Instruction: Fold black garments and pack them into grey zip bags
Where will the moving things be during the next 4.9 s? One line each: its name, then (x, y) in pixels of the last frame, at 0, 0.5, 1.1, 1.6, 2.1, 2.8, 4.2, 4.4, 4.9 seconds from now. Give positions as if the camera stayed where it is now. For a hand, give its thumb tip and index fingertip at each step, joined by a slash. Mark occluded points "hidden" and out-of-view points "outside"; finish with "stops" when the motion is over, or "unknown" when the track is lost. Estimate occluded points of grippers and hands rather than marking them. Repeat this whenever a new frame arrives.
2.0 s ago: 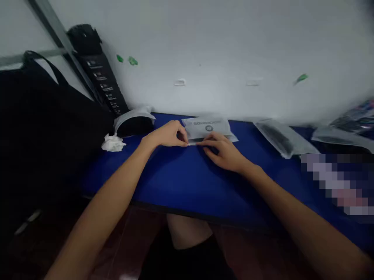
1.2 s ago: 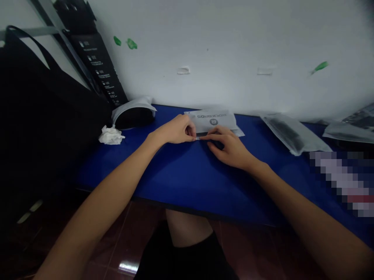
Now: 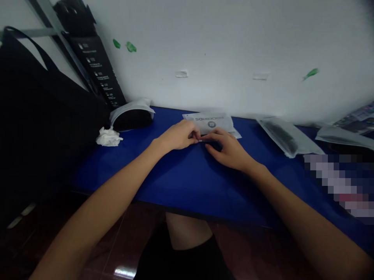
grey zip bag with printed logo: (211, 126) (218, 121) (229, 118) (220, 119) (203, 118) (207, 120) (291, 123) (292, 118) (290, 113)
left hand: (196, 141)/(200, 142) (196, 141)/(197, 143) (194, 133)/(193, 136) (186, 131)/(183, 137) (169, 124)/(162, 127) (167, 125)/(168, 129) (185, 120)/(188, 124) stops
right hand: (206, 146)/(198, 141) (206, 143)/(197, 141) (199, 142)/(203, 144) (201, 144)/(206, 147) (201, 144)/(202, 145) (207, 149)/(211, 153) (287, 120)/(294, 120) (275, 122)/(282, 116) (273, 131)/(274, 130)

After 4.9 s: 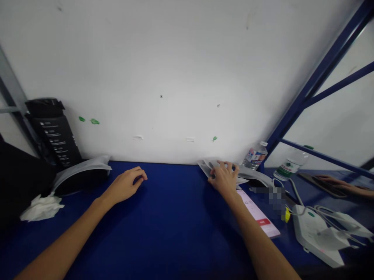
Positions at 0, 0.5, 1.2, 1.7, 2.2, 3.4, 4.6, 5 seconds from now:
grey zip bag with printed logo: (213, 166) (213, 163) (224, 177) stops
grey zip bag with white label: (206, 170) (210, 167) (170, 182) (165, 183) (166, 183) (167, 186) (174, 187) (177, 187)
black garment: hidden hidden (171, 183) (167, 184) (168, 184) (167, 187) (176, 188) (178, 188)
left hand: (143, 179)/(146, 181) (143, 179)/(147, 182) (149, 188)/(148, 189) (152, 190)/(141, 193) (155, 189)/(148, 180) (156, 196)/(152, 173) (166, 200)/(159, 175) (169, 199)/(160, 178)
right hand: (211, 177)/(212, 176) (217, 171)/(212, 171) (181, 197)/(180, 189) (187, 194)/(188, 191) (188, 193)/(192, 190) (192, 206)/(192, 206) (161, 222)/(154, 214) (156, 221)/(151, 209)

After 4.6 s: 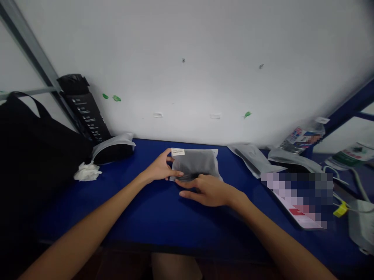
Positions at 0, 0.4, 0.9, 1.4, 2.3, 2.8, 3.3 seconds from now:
grey zip bag with white label: (196, 164) (199, 164) (189, 161) (191, 158) (187, 159) (195, 161) (203, 164)
black garment: (196, 165) (199, 166) (189, 162) (192, 166) (195, 172) (169, 151) (166, 155)
left hand: (186, 175)/(179, 152) (189, 175)/(180, 155) (178, 168)/(171, 147) (186, 163)/(188, 163) (188, 172)/(198, 169) (162, 141)/(159, 136) (158, 143)/(159, 146)
right hand: (182, 194)/(175, 186) (178, 192)/(172, 182) (203, 180)/(199, 173) (198, 164)/(201, 166) (200, 157)/(189, 152) (199, 164)/(195, 155) (249, 169)/(261, 153)

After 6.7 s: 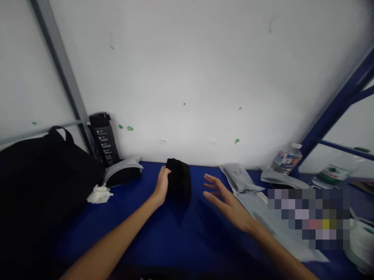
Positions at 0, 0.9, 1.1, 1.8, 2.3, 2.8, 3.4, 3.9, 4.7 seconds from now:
black garment: (178, 180) (177, 183) (181, 184) (185, 190) (185, 204) (185, 205) (188, 190) (186, 186) (184, 186)
left hand: (171, 168)/(171, 171) (152, 170)/(160, 154) (168, 178)/(177, 178) (178, 183)/(179, 175) (176, 178)/(173, 171) (166, 180)/(176, 183) (177, 221)/(182, 203) (171, 176)/(173, 170) (172, 184)/(164, 176)
right hand: (206, 193)/(205, 176) (202, 189)/(194, 185) (206, 190)/(194, 190) (201, 179)/(196, 175) (205, 183)/(200, 172) (215, 189)/(205, 184) (207, 210)/(201, 202) (207, 185)/(200, 174) (192, 190)/(184, 183)

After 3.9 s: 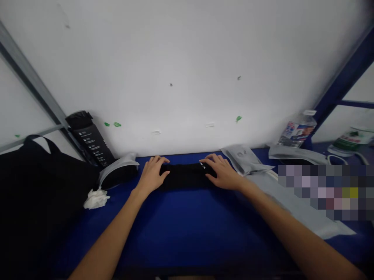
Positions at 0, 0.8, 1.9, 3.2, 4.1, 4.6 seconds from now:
grey zip bag with white label: (292, 204) (292, 204) (292, 204) (273, 193) (187, 163) (185, 167)
black garment: (186, 177) (183, 177) (186, 182) (196, 190) (197, 208) (197, 208)
left hand: (168, 169)/(169, 162) (169, 178)/(160, 170) (171, 177)/(164, 164) (189, 206)/(207, 179) (191, 174)/(193, 173) (187, 171)/(187, 173)
right hand: (209, 172)/(200, 162) (192, 180)/(183, 174) (201, 184)/(192, 183) (266, 197)/(265, 195) (204, 174)/(200, 176) (197, 166)/(189, 165)

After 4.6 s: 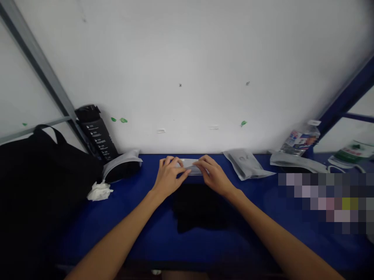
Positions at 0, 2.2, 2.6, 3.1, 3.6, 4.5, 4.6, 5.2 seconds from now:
black garment: (198, 208) (187, 172) (190, 173) (191, 171) (192, 171) (195, 169) (195, 168) (191, 164)
left hand: (190, 170)/(189, 172) (179, 176)/(195, 164) (180, 177)/(188, 171) (181, 173)/(183, 168) (177, 177)/(184, 179) (184, 181)/(187, 183) (185, 180)/(186, 184) (170, 164)/(167, 166)
right hand: (200, 166)/(192, 165) (189, 173)/(183, 165) (200, 177)/(198, 164) (210, 174)/(209, 174) (206, 173)/(203, 174) (193, 186)/(188, 182) (190, 185)/(187, 185) (215, 171)/(217, 173)

